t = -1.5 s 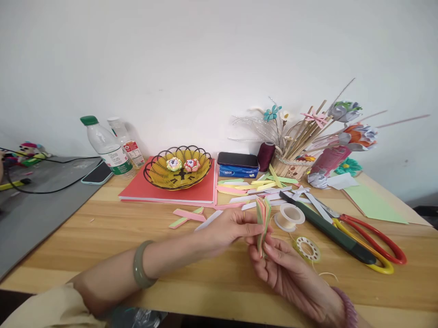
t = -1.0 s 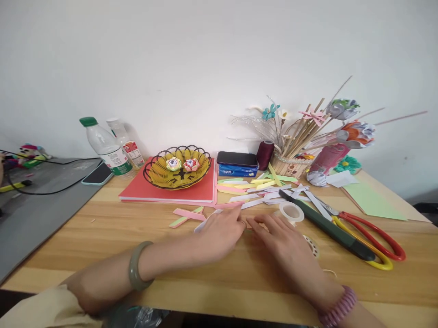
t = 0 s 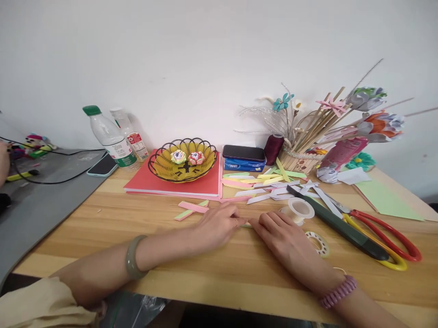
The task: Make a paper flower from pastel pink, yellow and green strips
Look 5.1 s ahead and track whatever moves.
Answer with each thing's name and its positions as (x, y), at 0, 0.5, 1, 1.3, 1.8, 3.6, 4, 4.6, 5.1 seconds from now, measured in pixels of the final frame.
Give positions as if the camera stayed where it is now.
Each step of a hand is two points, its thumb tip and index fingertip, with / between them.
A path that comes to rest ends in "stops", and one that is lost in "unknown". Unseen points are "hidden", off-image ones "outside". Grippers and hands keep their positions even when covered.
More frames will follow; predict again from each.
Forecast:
stack of folded pastel paper strips: (246, 224) (251, 226) (267, 216) (271, 217) (264, 205) (256, 220) (250, 220) (251, 225) (237, 223)
right hand: (259, 230)/(253, 230) (260, 228)/(255, 227) (273, 219)/(260, 219) (276, 218)/(264, 221) (272, 203)/(266, 184) (255, 226)/(243, 212) (255, 220)/(253, 224) (253, 227)/(251, 225) (250, 221)/(247, 227)

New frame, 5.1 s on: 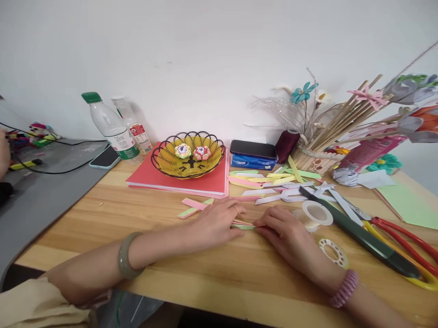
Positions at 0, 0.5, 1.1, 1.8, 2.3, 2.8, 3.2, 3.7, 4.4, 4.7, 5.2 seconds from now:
stack of folded pastel paper strips: (245, 225) (248, 225) (256, 227) (256, 225) (252, 222) (246, 222) (250, 224) (269, 195) (278, 197) (276, 201) (281, 212)
left hand: (244, 233)/(248, 218) (247, 232)/(249, 224) (245, 224)/(245, 228) (247, 225)/(252, 223) (247, 226)/(249, 221) (232, 216)/(245, 209) (275, 195)/(289, 240) (288, 172)/(272, 205) (295, 181)/(280, 217) (293, 181)/(280, 219) (298, 189)/(286, 223)
right hand: (259, 224)/(256, 230) (259, 226)/(257, 230) (274, 230)/(269, 211) (271, 249)/(278, 213) (271, 238)/(271, 211) (265, 224)/(259, 224) (280, 218)/(260, 212) (280, 216)/(288, 162) (277, 221)/(278, 171) (274, 228)/(276, 169) (275, 225)/(272, 178)

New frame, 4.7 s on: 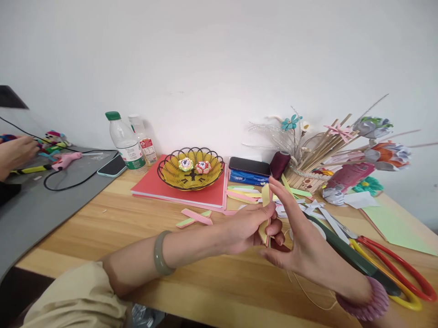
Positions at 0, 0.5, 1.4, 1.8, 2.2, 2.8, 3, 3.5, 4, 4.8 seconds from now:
stack of folded pastel paper strips: (266, 214) (270, 223) (255, 203) (252, 202) (251, 203) (253, 203) (254, 204) (254, 205) (255, 205) (257, 203)
left hand: (279, 197)/(269, 230) (283, 204)/(274, 233) (257, 183)/(263, 203) (256, 182)/(261, 210) (255, 184)/(259, 210) (252, 184)/(260, 212) (254, 185)/(262, 214) (255, 186)/(261, 216) (255, 186)/(263, 217) (257, 186)/(262, 211)
right hand: (264, 239)/(266, 186) (265, 236)/(263, 193) (269, 231)/(268, 224) (268, 230)/(264, 224) (267, 231)/(264, 226) (267, 227)/(265, 223) (270, 231)/(271, 226) (270, 231)/(269, 229) (270, 229)/(269, 228) (269, 234)/(276, 225)

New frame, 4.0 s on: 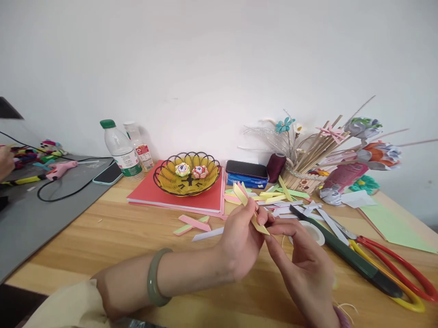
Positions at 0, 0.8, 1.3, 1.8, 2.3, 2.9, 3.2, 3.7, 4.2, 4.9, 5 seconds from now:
stack of folded pastel paper strips: (251, 210) (253, 208) (255, 209) (254, 212) (257, 213) (257, 211) (263, 212) (284, 227) (287, 238) (243, 243) (242, 241)
left hand: (250, 191)/(258, 222) (252, 191)/(258, 216) (255, 193)/(260, 208) (258, 196)/(261, 216) (258, 194)/(262, 212) (263, 194)/(261, 214) (275, 207)/(270, 234) (292, 239)/(275, 248) (299, 246)/(281, 257) (236, 244)/(242, 240) (238, 244)/(245, 237)
right hand: (267, 234)/(266, 233) (266, 239)/(271, 230) (270, 238)/(268, 234) (268, 239)/(268, 238) (268, 241)/(269, 239) (270, 250)/(268, 243) (292, 230)/(289, 219) (292, 228)/(287, 197) (293, 241)/(290, 232) (267, 251)/(248, 239) (263, 253)/(249, 240)

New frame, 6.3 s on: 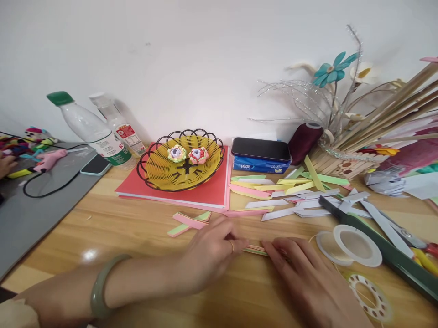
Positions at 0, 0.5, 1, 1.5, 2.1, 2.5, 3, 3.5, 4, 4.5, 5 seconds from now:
stack of folded pastel paper strips: (252, 249) (249, 247) (250, 245) (250, 248) (263, 246) (284, 260) (298, 267) (308, 252) (301, 246) (302, 246) (301, 239)
length of pale yellow thread: (335, 266) (335, 266) (335, 266) (335, 266) (335, 266) (335, 266) (335, 266) (335, 266) (335, 266) outside outside
left hand: (243, 245)/(250, 248) (236, 245)/(236, 229) (237, 245)/(240, 228) (250, 258)/(246, 225) (256, 245)/(254, 247) (281, 266)/(275, 258) (312, 273)/(309, 288) (324, 258)/(314, 271) (309, 251)/(304, 255) (319, 250)/(312, 253) (314, 239)/(312, 260)
right hand: (290, 268)/(263, 246) (285, 265)/(264, 245) (291, 270)/(263, 238) (287, 269)/(264, 239) (301, 265)/(271, 236) (295, 256)/(275, 228) (300, 254)/(288, 263) (380, 250)/(350, 232) (381, 308)/(378, 319) (386, 283)/(376, 298) (306, 236)/(317, 269)

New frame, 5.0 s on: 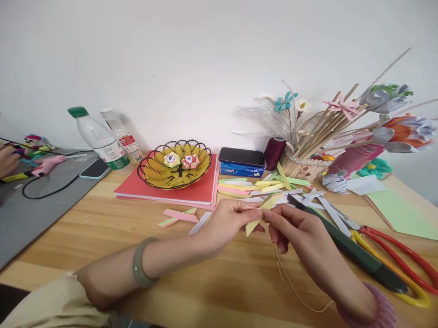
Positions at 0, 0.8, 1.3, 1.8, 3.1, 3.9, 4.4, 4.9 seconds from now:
stack of folded pastel paper strips: (261, 213) (264, 213) (272, 226) (273, 230) (274, 220) (258, 200) (264, 207) (265, 208)
length of pale yellow thread: (289, 282) (289, 285) (288, 286) (288, 286) hidden (278, 279) stops
left hand: (269, 212)/(268, 227) (268, 213)/(264, 214) (276, 229)/(269, 225) (270, 232)/(264, 229) (272, 220)/(269, 210) (261, 200)/(258, 197) (261, 206)/(261, 202) (265, 207)/(266, 213)
right hand: (263, 209)/(272, 233) (265, 213)/(266, 228) (276, 236)/(271, 244) (275, 215)/(295, 233) unknown

